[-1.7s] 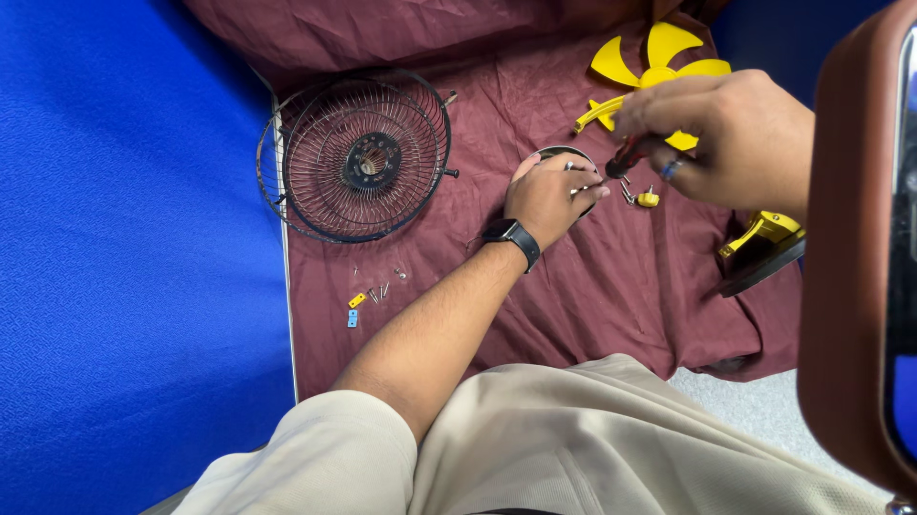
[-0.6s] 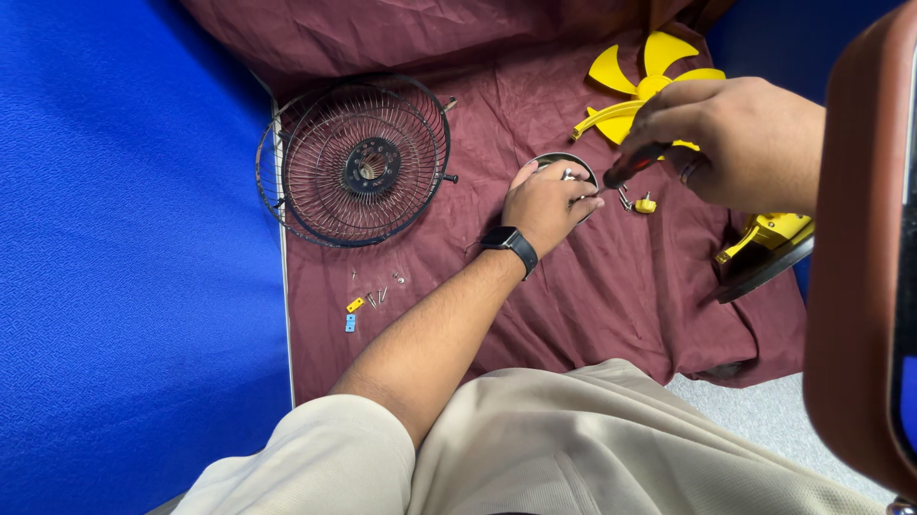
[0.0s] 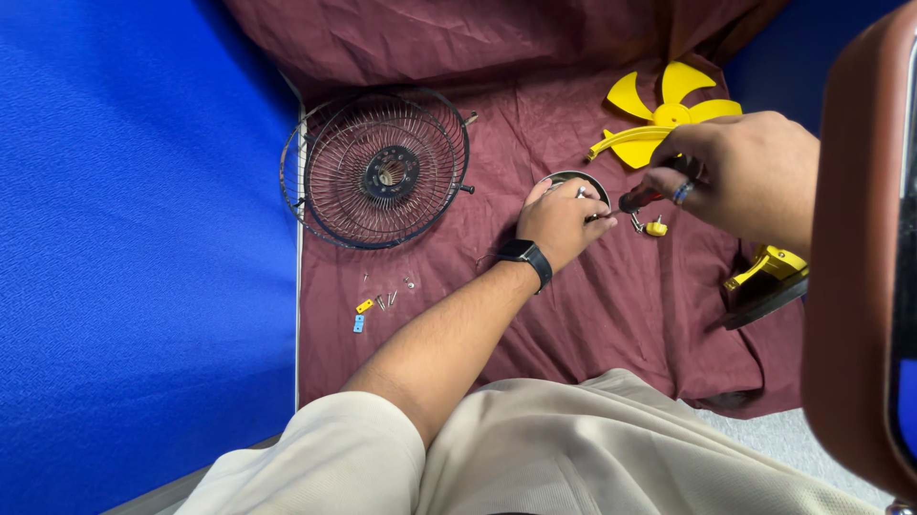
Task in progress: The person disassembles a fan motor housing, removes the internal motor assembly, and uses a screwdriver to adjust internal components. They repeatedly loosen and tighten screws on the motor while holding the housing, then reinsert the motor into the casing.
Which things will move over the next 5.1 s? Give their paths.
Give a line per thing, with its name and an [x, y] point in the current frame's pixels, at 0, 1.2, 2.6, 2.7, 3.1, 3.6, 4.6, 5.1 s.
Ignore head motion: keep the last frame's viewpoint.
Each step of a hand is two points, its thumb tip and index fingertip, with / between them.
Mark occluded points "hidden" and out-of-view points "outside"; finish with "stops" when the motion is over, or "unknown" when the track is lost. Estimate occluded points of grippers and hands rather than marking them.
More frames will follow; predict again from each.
red and black screwdriver: [636, 197] [632, 185] [640, 188] [643, 185] [653, 195] stops
right hand: [656, 178]/[669, 158] [653, 166]/[662, 131] [665, 159]/[668, 130] [677, 146]/[700, 132] [695, 185]/[677, 157] [683, 162]/[716, 143] [662, 111]/[667, 104] [638, 119]/[651, 92]

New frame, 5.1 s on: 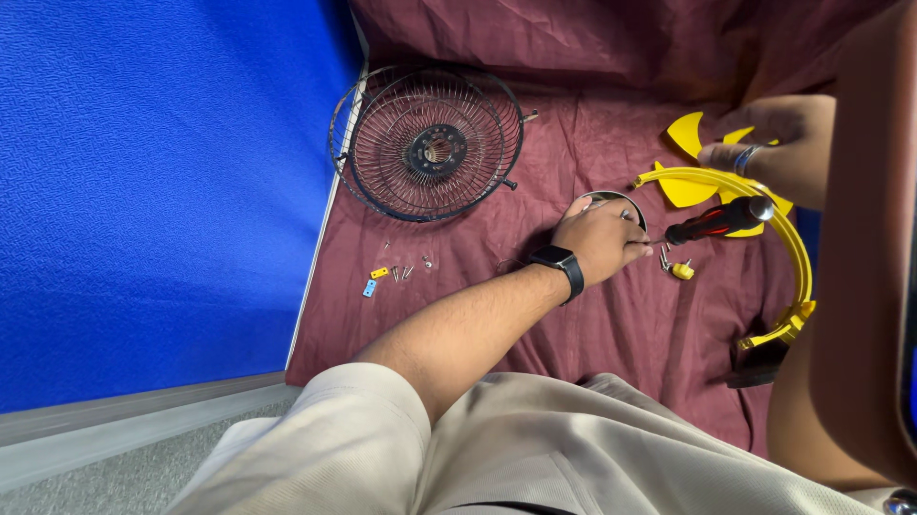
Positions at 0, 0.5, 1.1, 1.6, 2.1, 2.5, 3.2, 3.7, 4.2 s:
right hand: [705, 158]/[721, 136] [710, 221]/[718, 196] [707, 212]/[732, 215] [721, 232]/[735, 213] [706, 216]/[723, 212] [724, 220]/[731, 216] [711, 204]/[726, 224] [721, 243]/[702, 221] [723, 223]/[731, 205]

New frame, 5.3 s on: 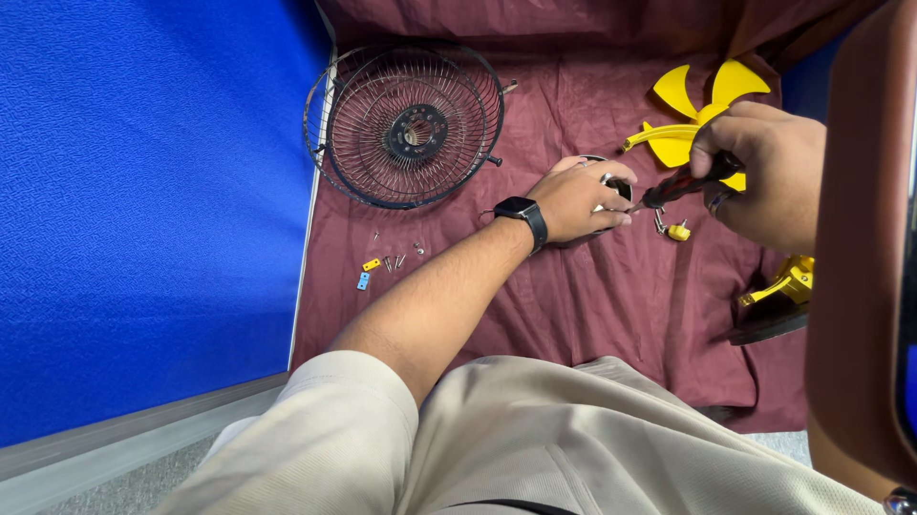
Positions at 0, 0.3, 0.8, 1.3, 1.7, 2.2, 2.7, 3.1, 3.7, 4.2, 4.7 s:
red and black screwdriver: [669, 189] [665, 189] [667, 183] [678, 176] [682, 179] [652, 186] [671, 182] [677, 171] [699, 159] [703, 150] [691, 241]
left hand: [626, 223]/[625, 215] [630, 223]/[620, 213] [630, 219]/[624, 210] [628, 230]/[625, 203] [626, 216]/[641, 201] [631, 217]/[634, 208] [639, 221]/[639, 210] [639, 213]/[632, 208] [610, 182]/[603, 175] [611, 174]/[605, 167] [610, 177]/[603, 166]
right hand: [711, 198]/[699, 165] [677, 167]/[716, 149] [690, 188]/[693, 157] [713, 185]/[694, 169] [701, 157]/[693, 136] [679, 172]/[688, 141] [724, 194]/[700, 181] [701, 154]/[722, 151] [708, 140]/[737, 115] [689, 171]/[720, 113] [687, 190]/[700, 171]

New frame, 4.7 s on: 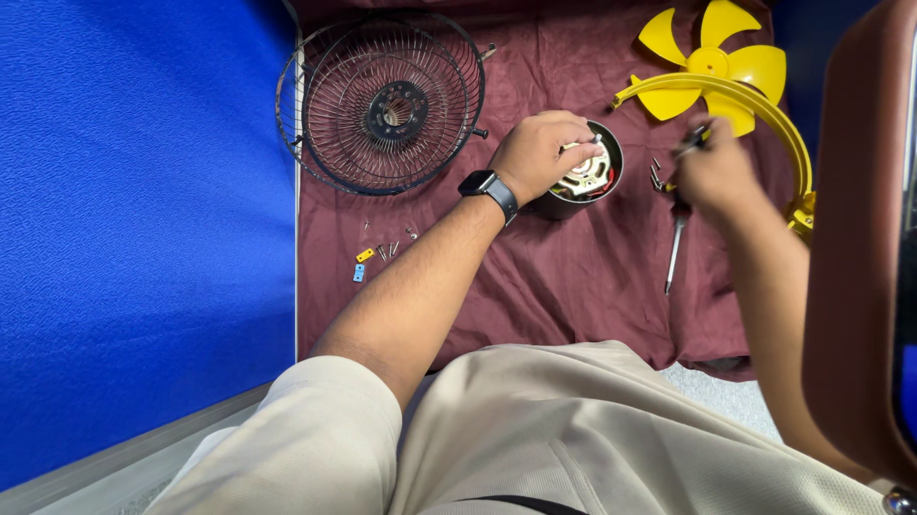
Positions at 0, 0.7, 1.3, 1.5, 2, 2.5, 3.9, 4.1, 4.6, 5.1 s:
red and black screwdriver: [681, 215] [617, 226] [614, 273] stops
black fan motor housing with motor: [579, 169] [577, 163] [584, 175] [583, 173] [580, 168] [582, 163] [593, 200] [585, 204] [580, 188] [578, 173]
left hand: [596, 147]/[589, 136] [568, 192]/[565, 133] [573, 204]/[569, 161] [573, 203]/[566, 158] [569, 205]/[559, 155] [584, 177]/[575, 149] [552, 158]/[579, 177] [541, 153]/[575, 180] [532, 149]/[557, 183] [544, 130]/[555, 146]
right hand: [679, 153]/[693, 131] [627, 189]/[638, 158] [602, 201]/[598, 145] [597, 214]/[592, 128] [555, 219]/[596, 122] [554, 211]/[600, 121] [615, 168]/[574, 130] [620, 195]/[570, 136] [615, 155]/[574, 169] [611, 134]/[579, 162]

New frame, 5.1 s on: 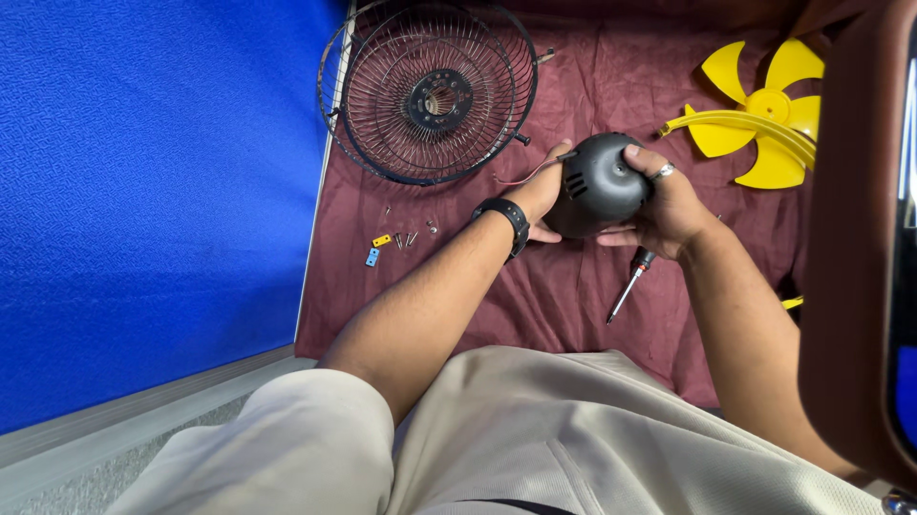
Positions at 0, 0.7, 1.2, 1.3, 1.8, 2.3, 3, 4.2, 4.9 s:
black fan motor housing with motor: [598, 186] [603, 177] [622, 160] [631, 163] [608, 154] [586, 81] [575, 88] [557, 86] [571, 92]
left hand: [570, 138]/[578, 157] [572, 123]/[584, 149] [588, 114]/[588, 157] [605, 125]/[585, 167] [629, 166]/[610, 114] [531, 28]/[585, 38] [520, 39]/[575, 46] [498, 32]/[549, 40] [513, 35]/[580, 55]
right hand: [636, 150]/[600, 175] [640, 144]/[603, 170] [680, 120]/[617, 145] [691, 125]/[617, 145] [708, 119]/[609, 177] [612, 222]/[612, 210] [543, 248]/[554, 205] [503, 230]/[497, 213] [492, 243]/[487, 232]

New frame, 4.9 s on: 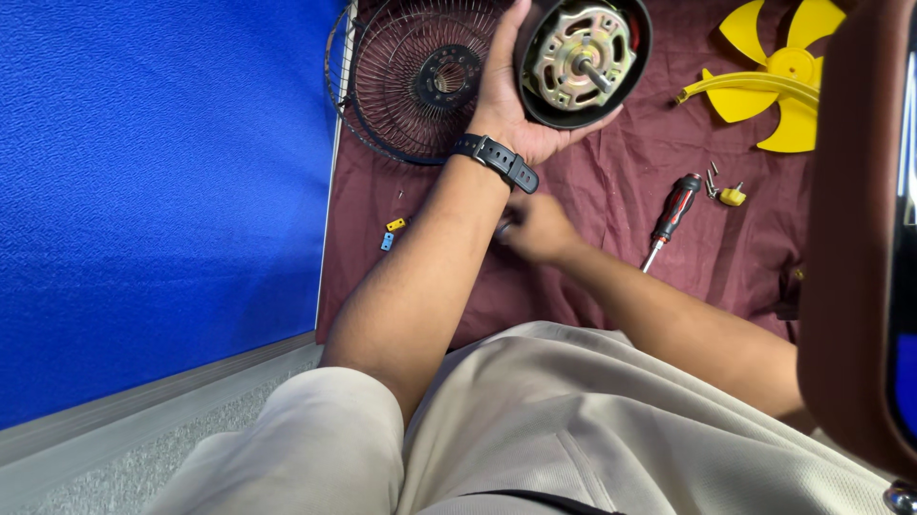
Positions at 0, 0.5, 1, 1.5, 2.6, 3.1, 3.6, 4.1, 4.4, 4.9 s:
black fan motor housing with motor: [580, 60] [639, 112] [647, 120] [655, 130] [614, 148] [610, 133] [624, 132] stops
left hand: [517, 1]/[590, 20] [596, 48]/[661, 76] [611, 56]/[663, 89] [628, 68]/[667, 105] [584, 115]/[625, 140] [588, 172]/[576, 90] [647, 181]/[589, 81] [646, 187]/[604, 85] [643, 188]/[604, 86] [655, 192]/[597, 81]
right hand: [501, 223]/[496, 213] [660, 142]/[684, 118] [663, 114]/[658, 130] [673, 131]/[669, 152] [620, 134]/[645, 158] [602, 159]/[648, 106] [617, 163]/[626, 108] [624, 164]/[634, 103] [624, 167]/[638, 100] [622, 163]/[650, 120]

